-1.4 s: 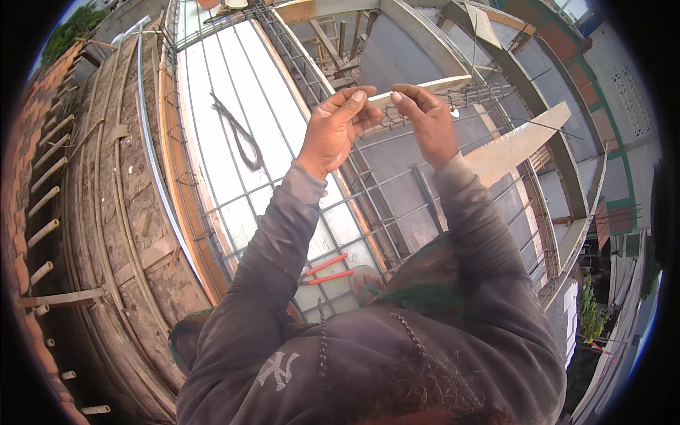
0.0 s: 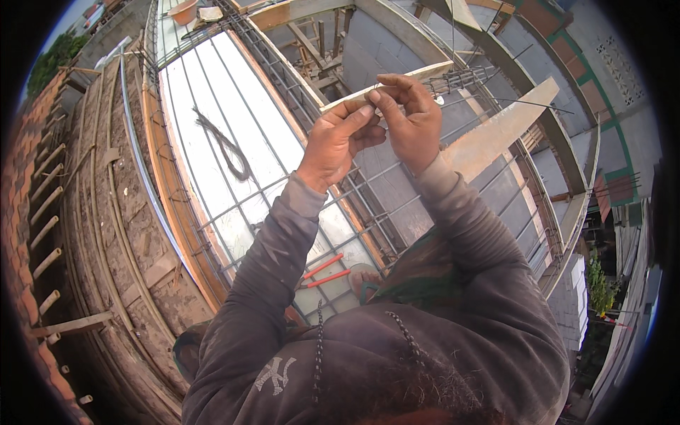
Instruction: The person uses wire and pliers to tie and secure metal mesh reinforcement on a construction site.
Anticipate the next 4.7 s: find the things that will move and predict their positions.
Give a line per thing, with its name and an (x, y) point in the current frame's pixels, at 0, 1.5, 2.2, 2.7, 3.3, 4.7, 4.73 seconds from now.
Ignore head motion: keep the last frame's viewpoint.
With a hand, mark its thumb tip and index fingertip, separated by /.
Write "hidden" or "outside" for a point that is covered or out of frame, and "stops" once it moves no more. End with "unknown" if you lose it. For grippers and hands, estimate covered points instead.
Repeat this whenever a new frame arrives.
thin tie wire strand: (374, 90) (276, 109) (295, 98) (306, 99) (312, 101) hidden hidden
left hand: (360, 108)/(371, 107) (151, 120)/(156, 119) (167, 122)/(173, 114) (259, 99)/(263, 87) (271, 91)/(278, 80) (146, 69)/(157, 68) (146, 67)/(158, 65)
right hand: (377, 96)/(380, 78) (389, 102)/(388, 98) (434, 82)/(435, 77) (361, 120)/(345, 103) (362, 124)/(346, 111) (404, 84)/(394, 86) (401, 86)/(395, 86)

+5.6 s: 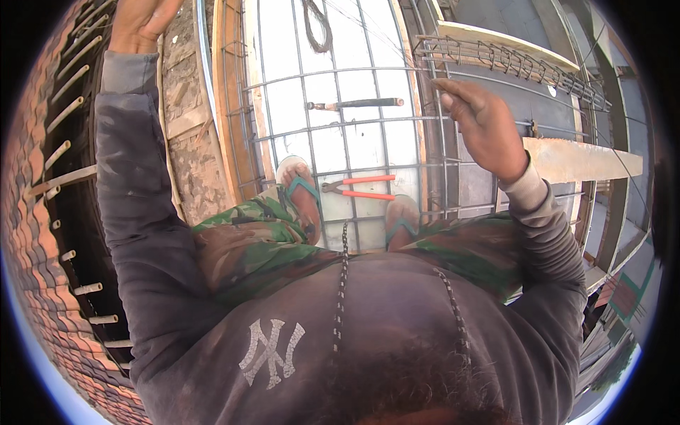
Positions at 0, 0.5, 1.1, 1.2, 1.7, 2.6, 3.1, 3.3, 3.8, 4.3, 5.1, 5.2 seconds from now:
thin tie wire strand: (372, 32) (366, 17) outside (432, 1) (395, 12) (390, 26) (374, 41) outside (431, 38) (415, 28) (369, 142) (366, 153)
left hand: outside outside outside outside outside outside outside outside outside outside (332, 113)/(331, 117) (342, 126)/(340, 129)
right hand: (446, 101)/(440, 95) (422, 84)/(404, 80) (501, 52)/(477, 59) (480, 58)/(467, 65) (448, 82)/(437, 100) (437, 112)/(438, 134) (426, 132)/(416, 148) (527, 66)/(501, 68) (482, 97)/(469, 105) (469, 82)/(452, 73) (402, 167)/(402, 173) (392, 170)/(389, 176)

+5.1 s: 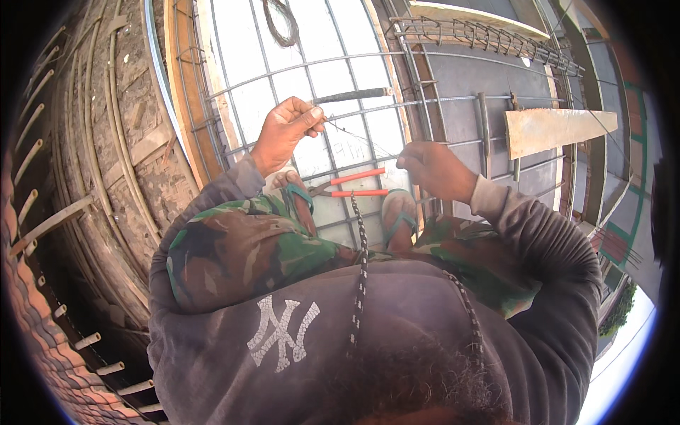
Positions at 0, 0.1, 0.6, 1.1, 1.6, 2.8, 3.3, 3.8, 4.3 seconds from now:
thin tie wire strand: (361, 138) (356, 149) (347, 148) (349, 149) (343, 140) (327, 128) (331, 127) (325, 131) (331, 125)
left hand: (316, 112)/(314, 115) (325, 124)/(323, 127) (327, 130)/(323, 132) (334, 142)/(332, 145) (330, 138)/(321, 135) (307, 128)/(306, 121) (317, 125)/(316, 123) (322, 132)/(323, 126) (324, 129)/(322, 123)
right hand: (401, 161)/(400, 166) (387, 164)/(384, 171) (367, 160)/(366, 154) (367, 156)/(362, 152) (360, 153)/(357, 156) (346, 142)/(345, 140) (348, 136)/(345, 134) (328, 134)/(328, 133) (339, 127)/(342, 129)

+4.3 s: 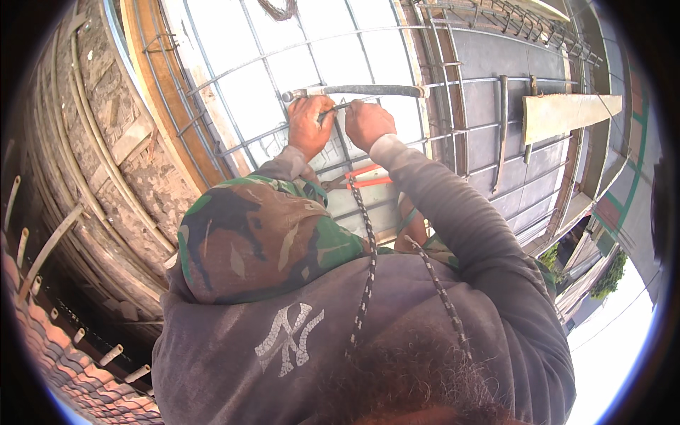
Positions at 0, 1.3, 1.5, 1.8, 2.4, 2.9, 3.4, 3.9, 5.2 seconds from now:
thin tie wire strand: (340, 108) (366, 154) (355, 160) (358, 158) (361, 160) hidden hidden hidden hidden
orange-handled pliers: (358, 178) (395, 152) (381, 134) (368, 120) (361, 119) (364, 151) (362, 154) (365, 144) (364, 142)
left hand: (333, 114)/(331, 108) (339, 117)/(346, 120) (343, 122)/(348, 125) (345, 122)/(350, 124) (348, 122)/(351, 125) (359, 116)/(367, 121) (358, 121)/(359, 128) (358, 116)/(363, 121) (364, 105)/(364, 115)
right hand: (349, 110)/(352, 111) (404, 171)/(405, 165) (397, 158)/(392, 150) (394, 138)/(383, 125) (392, 140)/(388, 127) (366, 166)/(373, 165) (358, 162)/(366, 180) (372, 166)/(386, 161) (369, 163)/(372, 170)

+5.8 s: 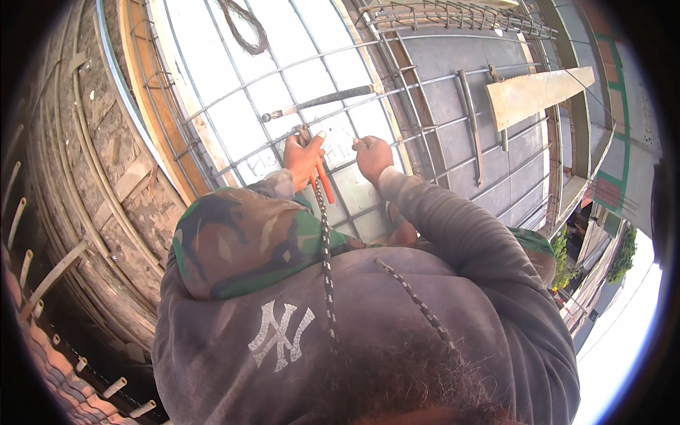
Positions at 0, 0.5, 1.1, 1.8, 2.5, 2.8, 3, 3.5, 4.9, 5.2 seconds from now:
thin tie wire strand: (340, 147) (350, 129) (358, 116) (355, 111) (352, 109) (355, 109) (355, 110) (354, 110) hidden (359, 117)
orange-handled pliers: (317, 170) (346, 176) stops
dark-handled hammer: (318, 101) (318, 101) (318, 101) (343, 88) (310, 42) (359, 61) (360, 65) (341, 42) (346, 69) (338, 74)
left hand: (319, 134)/(313, 142) (321, 140)/(315, 136) (352, 128)/(340, 125) (351, 96)/(329, 96) (332, 45)/(321, 50) (370, 66)/(353, 60) (373, 71)/(356, 63) (359, 47)/(340, 50) (356, 78)/(347, 65) (352, 117)/(339, 116)
right hand: (356, 143)/(357, 149) (373, 125)/(377, 130) (366, 119)/(368, 122) (372, 115)/(377, 114) (371, 116)/(375, 114) (375, 117)/(379, 114) (373, 119)/(376, 115) (373, 119)/(375, 117) (373, 69)/(369, 62) (372, 74)/(374, 65)

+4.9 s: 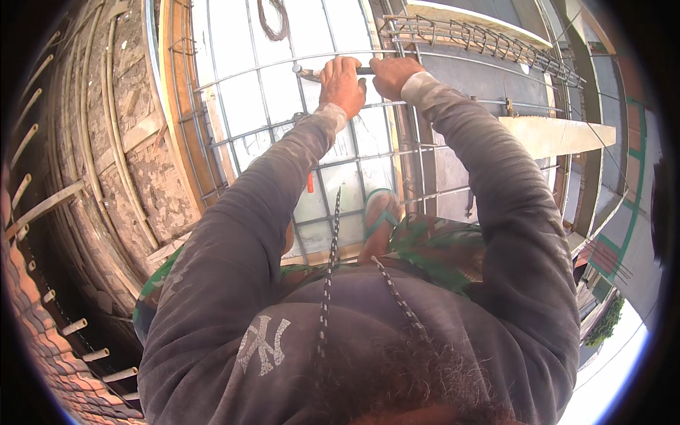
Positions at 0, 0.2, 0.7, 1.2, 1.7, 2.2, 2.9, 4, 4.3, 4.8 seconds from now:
thin tie wire strand: hidden (359, 121) (332, 123) (332, 126) hidden hidden (366, 117) (357, 109) (354, 111) (349, 108)
left hand: (363, 81)/(357, 67) (352, 119)/(340, 116) (361, 131)/(353, 133) (360, 130)/(353, 131) (333, 86)/(320, 81) (324, 93)/(312, 74) (317, 91)/(310, 74) (324, 94)/(320, 70) (341, 113)/(340, 105) (343, 109)/(341, 101)
right hand: (381, 76)/(380, 69) (380, 81)/(385, 73) (386, 69)/(384, 65) (392, 79)/(387, 72) (396, 73)/(391, 68) (398, 77)/(400, 63) (374, 130)/(382, 133) (369, 112)/(366, 112) (364, 117)/(366, 115) (363, 118)/(356, 105)

